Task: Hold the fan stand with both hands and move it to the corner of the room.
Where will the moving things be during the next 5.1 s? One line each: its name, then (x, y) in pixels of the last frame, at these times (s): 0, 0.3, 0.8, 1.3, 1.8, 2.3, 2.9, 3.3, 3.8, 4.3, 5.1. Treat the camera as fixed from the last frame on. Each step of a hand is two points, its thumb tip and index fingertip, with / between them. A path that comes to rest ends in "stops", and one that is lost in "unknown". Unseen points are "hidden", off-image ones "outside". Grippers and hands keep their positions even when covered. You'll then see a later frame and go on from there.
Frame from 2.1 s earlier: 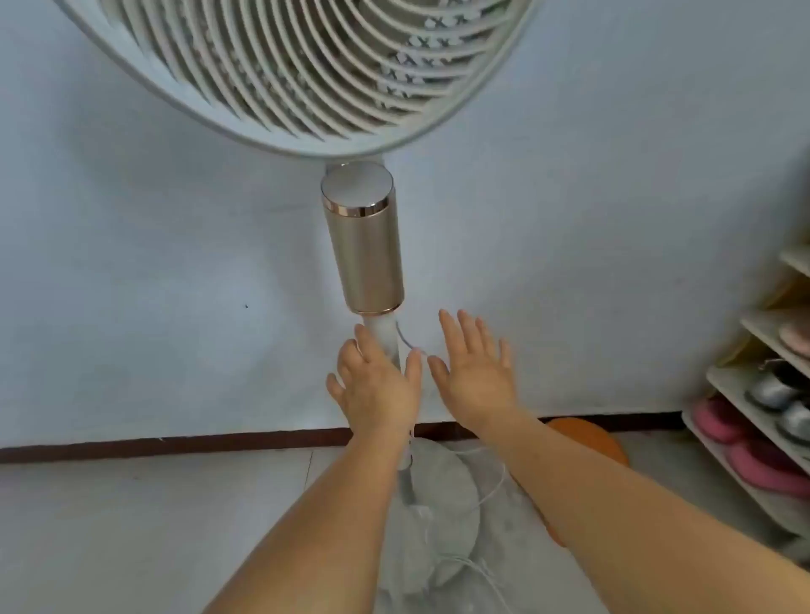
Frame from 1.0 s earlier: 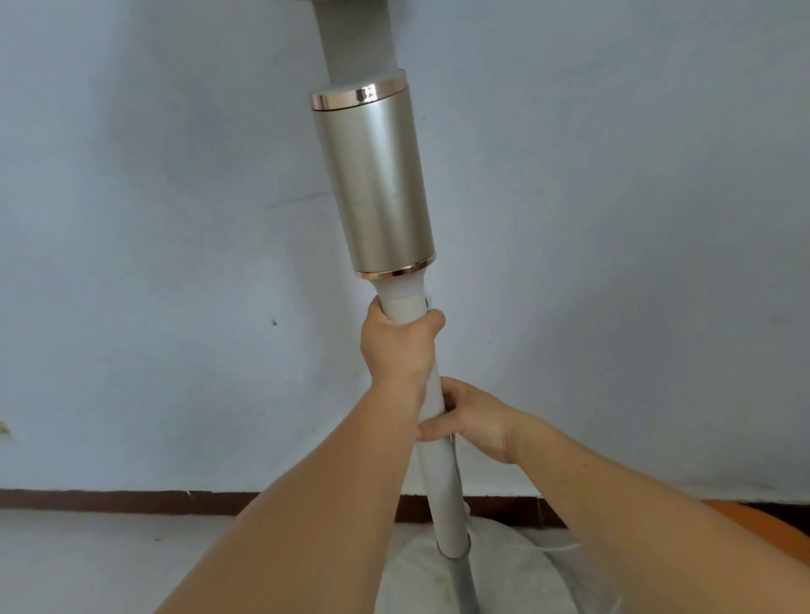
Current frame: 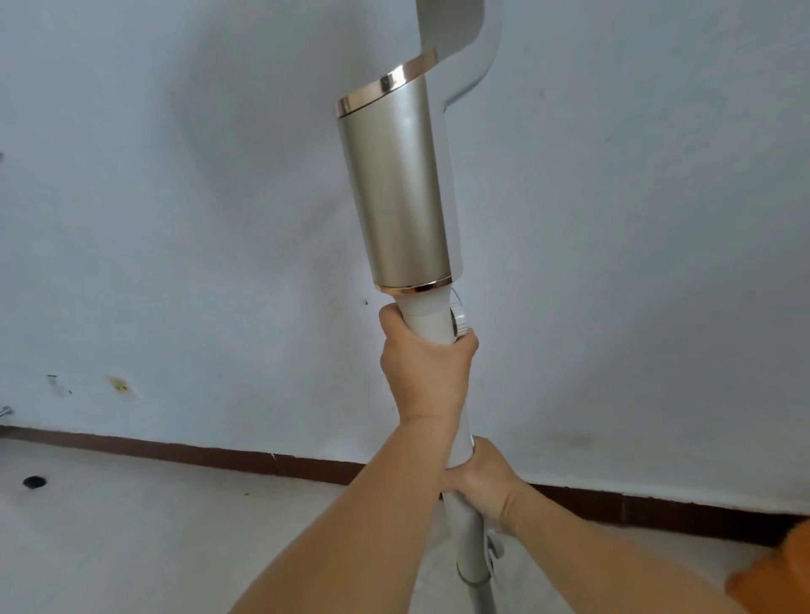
white pedestal fan: (402, 196) (309, 209) outside hidden hidden hidden hidden hidden hidden hidden hidden
white fan power cord: (472, 522) (426, 533) (30, 126) hidden hidden hidden hidden hidden hidden hidden hidden
left hand: (465, 326)/(419, 313) (400, 327)/(354, 308) (72, 103)/(41, 146) unknown
right hand: (426, 487)/(431, 478) (377, 485)/(391, 471) (121, 370)/(154, 347) outside outside outside unknown

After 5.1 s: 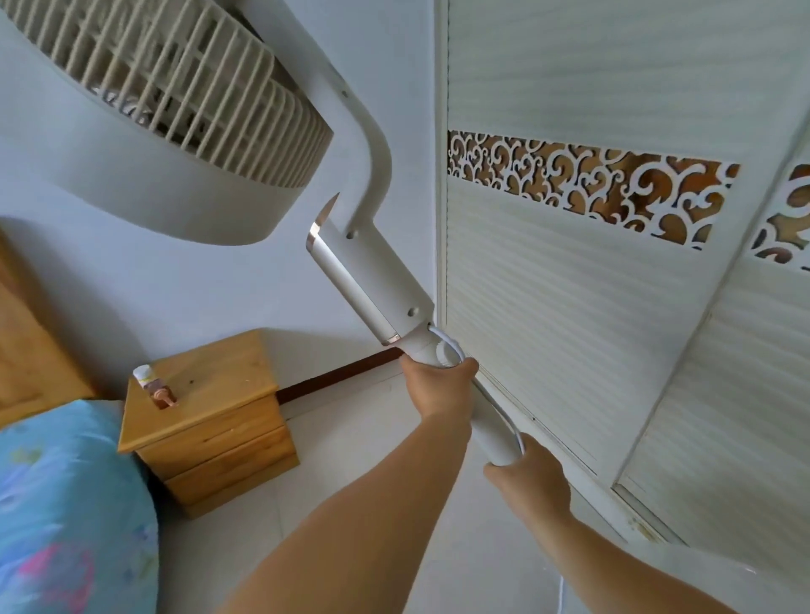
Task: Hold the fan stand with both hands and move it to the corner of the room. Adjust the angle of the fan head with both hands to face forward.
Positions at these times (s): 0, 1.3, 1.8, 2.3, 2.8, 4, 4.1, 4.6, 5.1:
white pedestal fan: (373, 285) (301, 204) (314, 240) (318, 267) (327, 281) (342, 276) stops
white fan power cord: (500, 411) (337, 287) (355, 305) (356, 329) (353, 340) (370, 343) (368, 347) (368, 347) (364, 341)
left hand: (468, 361)/(434, 350) (336, 247)/(321, 242) (344, 273)/(328, 267) (345, 297)/(331, 290) (349, 309)/(336, 302) (367, 309)/(347, 302) (368, 315)/(347, 304) (361, 318)/(345, 310) (363, 309)/(354, 304)
right hand: (492, 468)/(503, 457) (331, 293)/(341, 287) (340, 311)/(345, 304) (341, 331)/(343, 323) (342, 342)/(345, 335) (355, 342)/(357, 336) (359, 341)/(360, 338) (359, 326)/(363, 318) (346, 322)/(350, 314)

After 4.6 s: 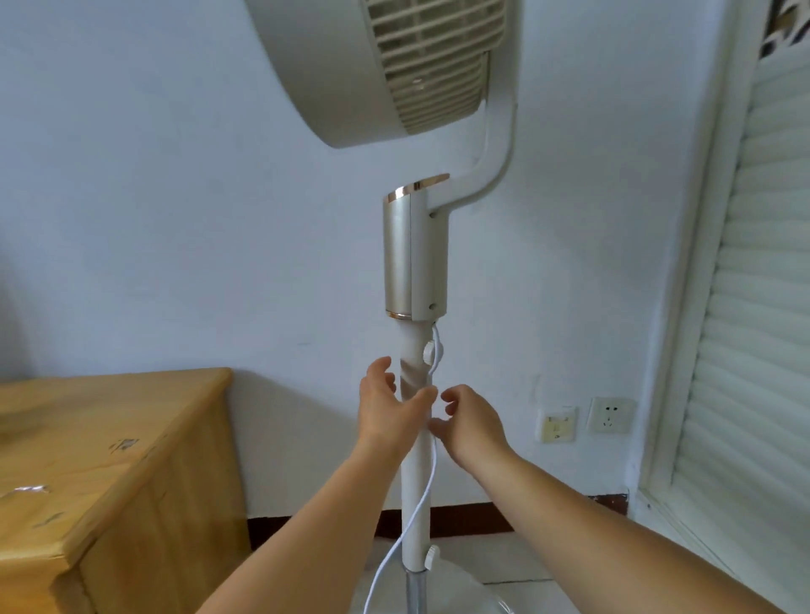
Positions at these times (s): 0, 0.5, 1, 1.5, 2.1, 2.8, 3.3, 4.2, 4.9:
white pedestal fan: (415, 260) (415, 248) (418, 248) (374, 252) (346, 253) (348, 253) (350, 257) (366, 251) (369, 256)
white fan power cord: (423, 500) (416, 468) (411, 474) (381, 456) (346, 432) (321, 455) (345, 436) (395, 446) (401, 382)
left hand: (431, 383)/(391, 350) (446, 357)/(425, 340) (438, 376)/(428, 343) (397, 365)/(379, 344) (364, 357)/(346, 342) (356, 350)/(351, 327) (365, 343)/(354, 325) (383, 343)/(374, 325) (385, 329)/(382, 321)
right hand: (425, 410)/(445, 390) (393, 388)/(413, 371) (395, 403)/(416, 387) (358, 416)/(364, 399) (331, 410)/(334, 389) (324, 381)/(348, 381) (334, 382)/(345, 388) (353, 393)/(368, 385) (378, 353)/(380, 369)

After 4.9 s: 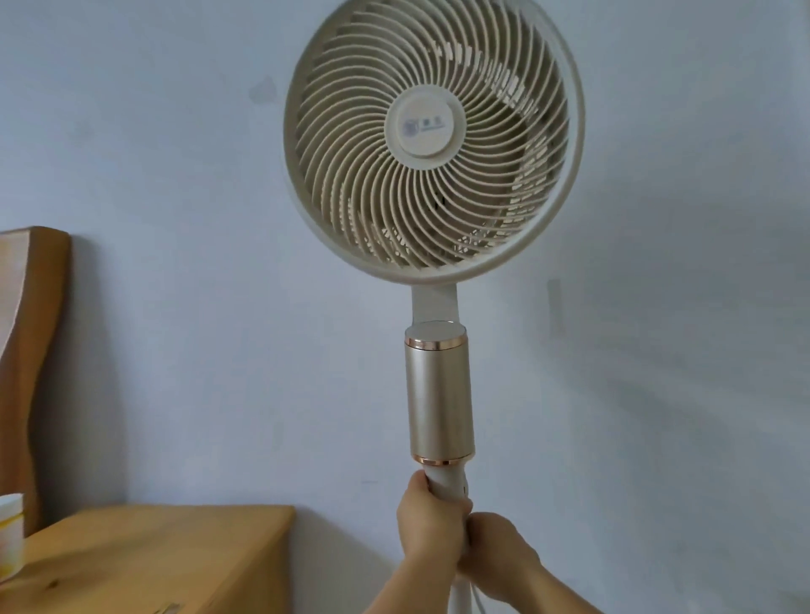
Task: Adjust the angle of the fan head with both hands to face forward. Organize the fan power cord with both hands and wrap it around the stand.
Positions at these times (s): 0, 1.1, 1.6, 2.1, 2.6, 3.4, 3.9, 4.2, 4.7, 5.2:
white pedestal fan: (439, 403) (446, 401) (448, 400) outside stops
white fan power cord: (478, 600) outside outside outside outside outside outside outside outside outside
left hand: (458, 498)/(454, 488) (472, 506)/(453, 494) (479, 500)/(450, 486) (476, 526)/(443, 498) outside outside outside outside outside outside
right hand: (450, 530)/(454, 554) (452, 555)/(472, 561) (468, 550)/(490, 567) (485, 570)/(479, 571) outside outside outside outside outside outside

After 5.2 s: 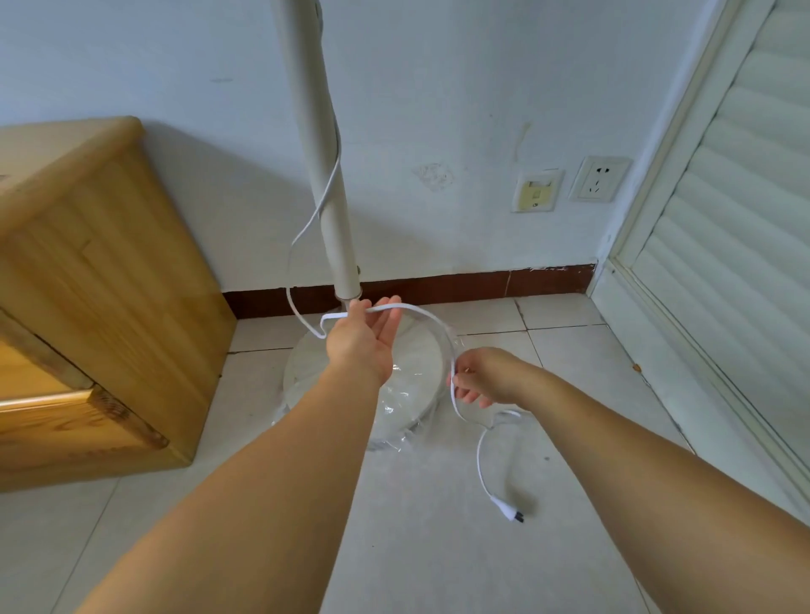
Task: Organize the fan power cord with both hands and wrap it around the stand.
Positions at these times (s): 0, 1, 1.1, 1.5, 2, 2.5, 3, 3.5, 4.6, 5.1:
white fan power cord: (428, 317) (413, 314) (422, 299) (431, 346) (415, 338) (414, 278) (439, 270) (443, 296) (501, 319) (490, 312)
left hand: (365, 297)/(378, 298) (376, 300)/(383, 296) (365, 382)/(371, 367) (416, 355)/(440, 333) (416, 343)/(419, 344) (376, 274)/(391, 286) (412, 267)/(423, 270) (438, 244)/(446, 271) (459, 351)/(463, 333) (465, 348)/(477, 326)
right hand: (458, 379)/(453, 395) (447, 354)/(446, 367) (435, 343)/(430, 362) (433, 335)/(417, 341) (421, 337)/(412, 347) (422, 280)/(415, 283) (436, 269)/(424, 267) (435, 305)/(419, 316) (486, 307)/(487, 311) (472, 281)/(461, 292)

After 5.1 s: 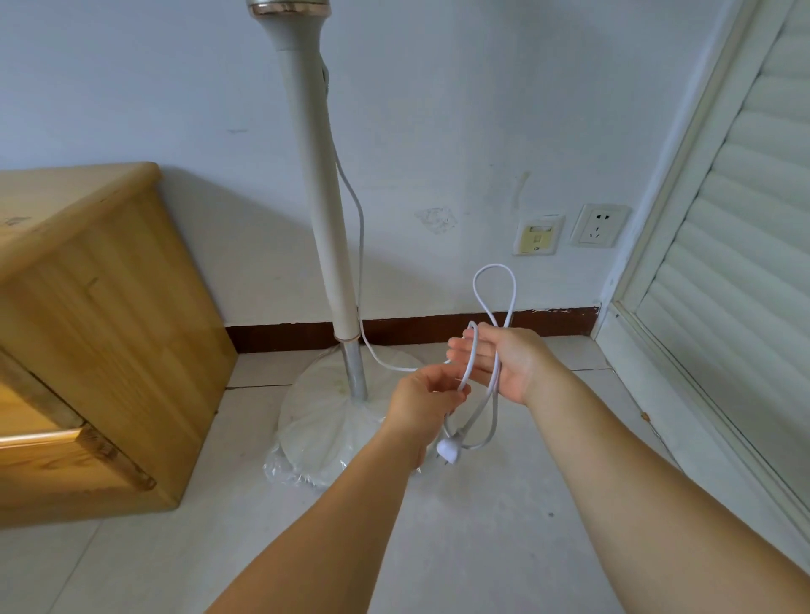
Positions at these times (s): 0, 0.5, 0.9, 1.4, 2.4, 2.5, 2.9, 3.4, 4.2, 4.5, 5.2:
white fan power cord: (487, 361) (510, 326) (510, 308) (471, 299) (495, 290) (489, 289) (440, 257) (437, 235) (483, 97) outside outside
left hand: (461, 397)/(473, 375) (427, 321)/(407, 284) (426, 269)/(437, 275) (447, 251)/(460, 223) (395, 303)/(407, 293) (398, 303)/(412, 292) (385, 275)/(402, 258) (376, 240)/(400, 270) (381, 64)/(381, 83) outside outside
right hand: (469, 328)/(458, 338) (476, 300)/(485, 322) (473, 307)/(473, 311) (425, 302)/(435, 318) (460, 270)/(454, 269) (457, 261)/(442, 264) (419, 219)/(402, 235) (396, 212)/(410, 226) (439, 44)/(424, 75) outside outside

